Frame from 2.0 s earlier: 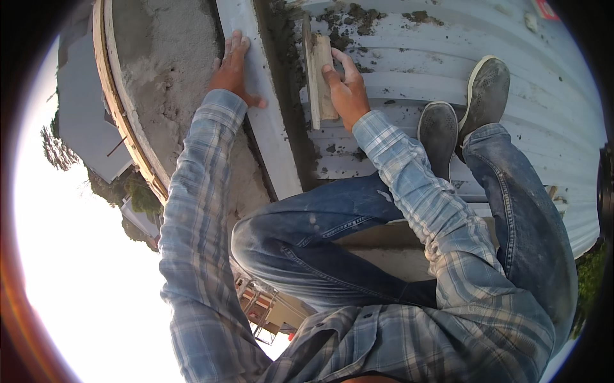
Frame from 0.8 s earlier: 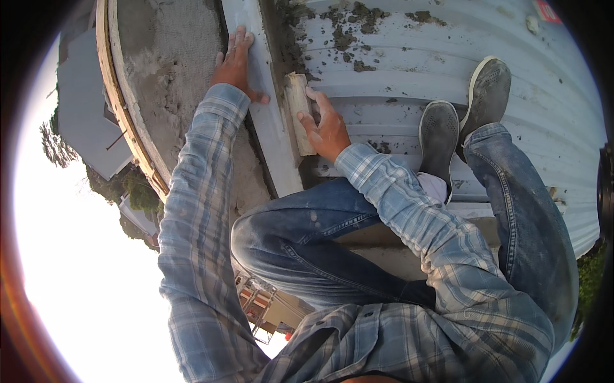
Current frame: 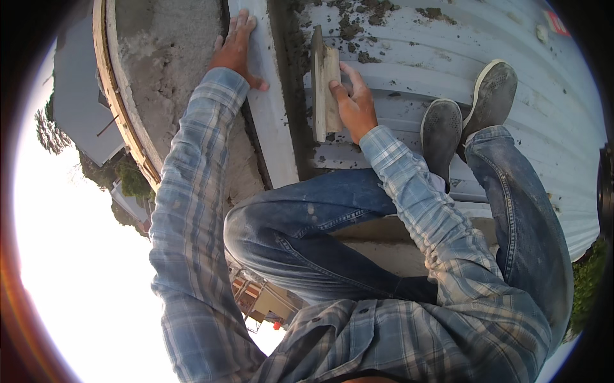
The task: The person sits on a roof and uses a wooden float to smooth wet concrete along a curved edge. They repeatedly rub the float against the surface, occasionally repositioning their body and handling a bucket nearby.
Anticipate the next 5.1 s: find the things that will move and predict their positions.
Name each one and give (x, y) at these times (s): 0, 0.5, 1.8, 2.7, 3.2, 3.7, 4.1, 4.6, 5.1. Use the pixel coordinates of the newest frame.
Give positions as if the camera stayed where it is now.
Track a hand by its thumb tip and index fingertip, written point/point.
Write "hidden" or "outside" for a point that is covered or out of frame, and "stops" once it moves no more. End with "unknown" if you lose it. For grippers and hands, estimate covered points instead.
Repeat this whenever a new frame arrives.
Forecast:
wooden plastering float: (325, 87) (288, 103) (281, 43) (278, 51) (280, 53) (279, 30) (304, 109) (288, 51) (289, 44)
right hand: (331, 81)/(338, 65) (296, 104)/(304, 75) (286, 38)/(302, 21) (285, 47)/(296, 31) (289, 51)/(300, 32) (286, 31)/(300, 14) (314, 104)/(320, 85) (296, 46)/(304, 33) (294, 38)/(305, 23)

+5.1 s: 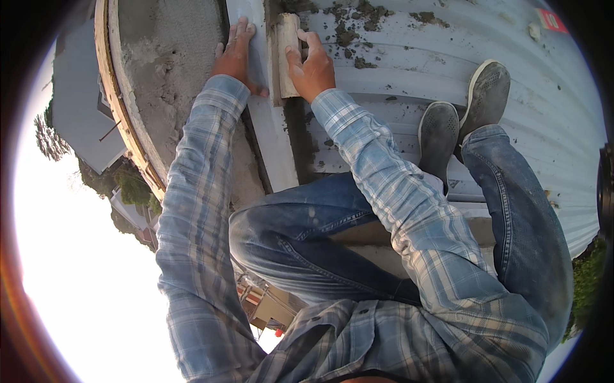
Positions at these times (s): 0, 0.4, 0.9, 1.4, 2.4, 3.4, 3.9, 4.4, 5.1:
wooden plastering float: (284, 56) (276, 44) (283, 106) (288, 110) (284, 59) (307, 112) (321, 96) (323, 99) (283, 94)
right hand: (288, 49)/(299, 34) (285, 39)/(296, 22) (291, 102)/(298, 85) (293, 105)/(304, 85) (288, 52)/(299, 39) (316, 104)/(329, 93) (330, 88)/(335, 74) (329, 92)/(338, 80) (288, 84)/(301, 67)

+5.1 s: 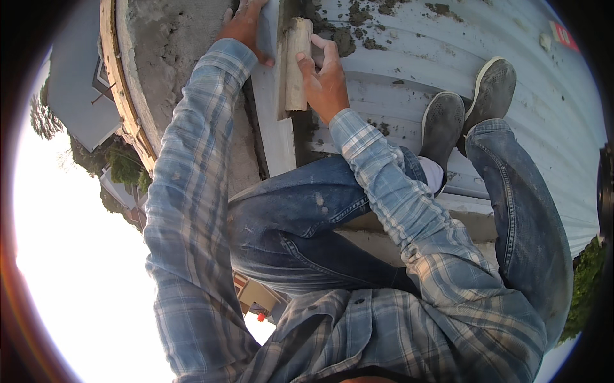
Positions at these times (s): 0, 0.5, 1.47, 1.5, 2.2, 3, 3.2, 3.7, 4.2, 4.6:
wooden plastering float: (294, 63) (340, 76) (326, 36) (317, 34) (299, 70) (295, 41) (292, 57) (293, 88) (333, 55) (293, 67)
right hand: (300, 53)/(316, 39) (346, 66)/(356, 60) (339, 33)/(352, 24) (329, 28)/(344, 17) (307, 60)/(319, 52) (308, 35)/(326, 21) (297, 55)/(311, 38) (298, 79)/(313, 62) (346, 46)/(346, 35) (303, 65)/(316, 47)

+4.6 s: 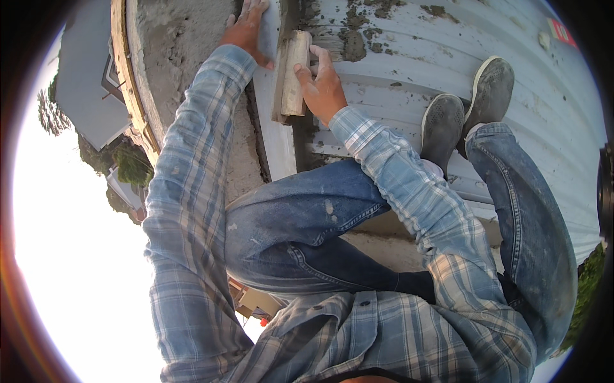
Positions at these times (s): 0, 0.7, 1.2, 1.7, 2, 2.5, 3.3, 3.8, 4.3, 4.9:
wooden plastering float: (292, 71) (287, 80) (282, 75) (287, 71) (296, 73) (291, 50) (417, 31) (444, 38) hidden hidden
left hand: (267, 66)/(260, 4) (260, 66)/(257, 5) (259, 66)/(256, 6) (260, 64)/(258, 4) (263, 62)/(262, 2) (266, 62)/(260, 3) (264, 60)/(267, 2) (305, 135)/(285, 99) (337, 226)/(330, 211) (330, 224)/(318, 212)
right hand: (301, 69)/(314, 51) (294, 74)/(307, 50) (292, 74)/(306, 53) (296, 73)/(309, 51) (300, 67)/(314, 48) (296, 38)/(314, 26) (433, 42)/(441, 32) (472, 44)/(453, 32) unknown

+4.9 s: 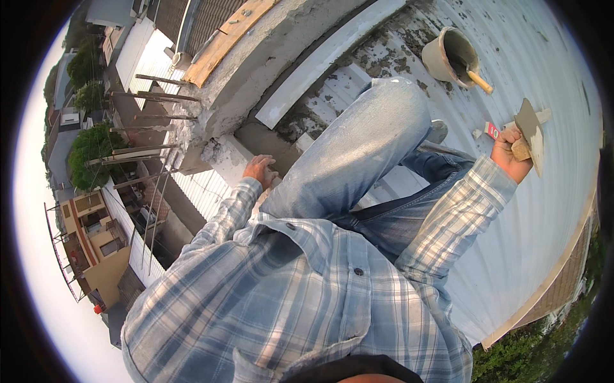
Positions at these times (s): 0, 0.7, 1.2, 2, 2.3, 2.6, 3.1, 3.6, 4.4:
wooden plastering float: (528, 136) (525, 121) (525, 116) (538, 128) (533, 122) (523, 100) (410, 60) (361, 87) (345, 84)
left hand: (275, 174)/(272, 159) (248, 180)/(237, 177) (277, 137)/(265, 141) (297, 197)/(256, 193) (116, 93)/(153, 77) (203, 37)/(207, 36) (335, 25)/(340, 9) (316, 80)/(349, 54) (315, 79)/(352, 53)
right hand: (536, 144)/(532, 129) (535, 133)/(533, 121) (531, 138)/(528, 120) (542, 139)/(542, 127) (538, 129)/(535, 116) (543, 111)/(536, 95) (443, 62)/(440, 56) (376, 77)/(382, 79) (351, 80)/(359, 81)

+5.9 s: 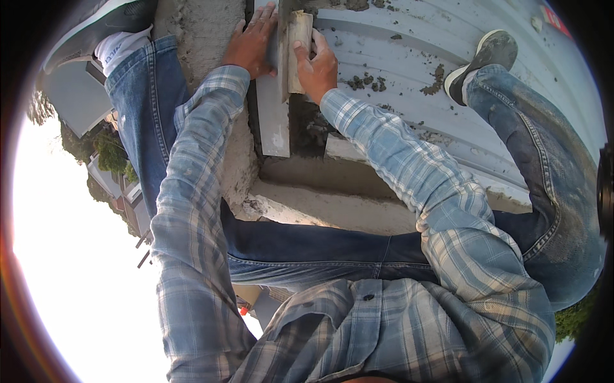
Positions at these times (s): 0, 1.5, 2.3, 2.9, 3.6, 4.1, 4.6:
wooden plastering float: (296, 52) (301, 42) (296, 52) (304, 0) (303, 43) (304, 59) (303, 70)
right hand: (298, 49)/(308, 37) (301, 39)/(312, 34) (300, 42)/(310, 37) outside (303, 36)/(312, 32) (305, 56)/(315, 53) (304, 63)/(317, 56)

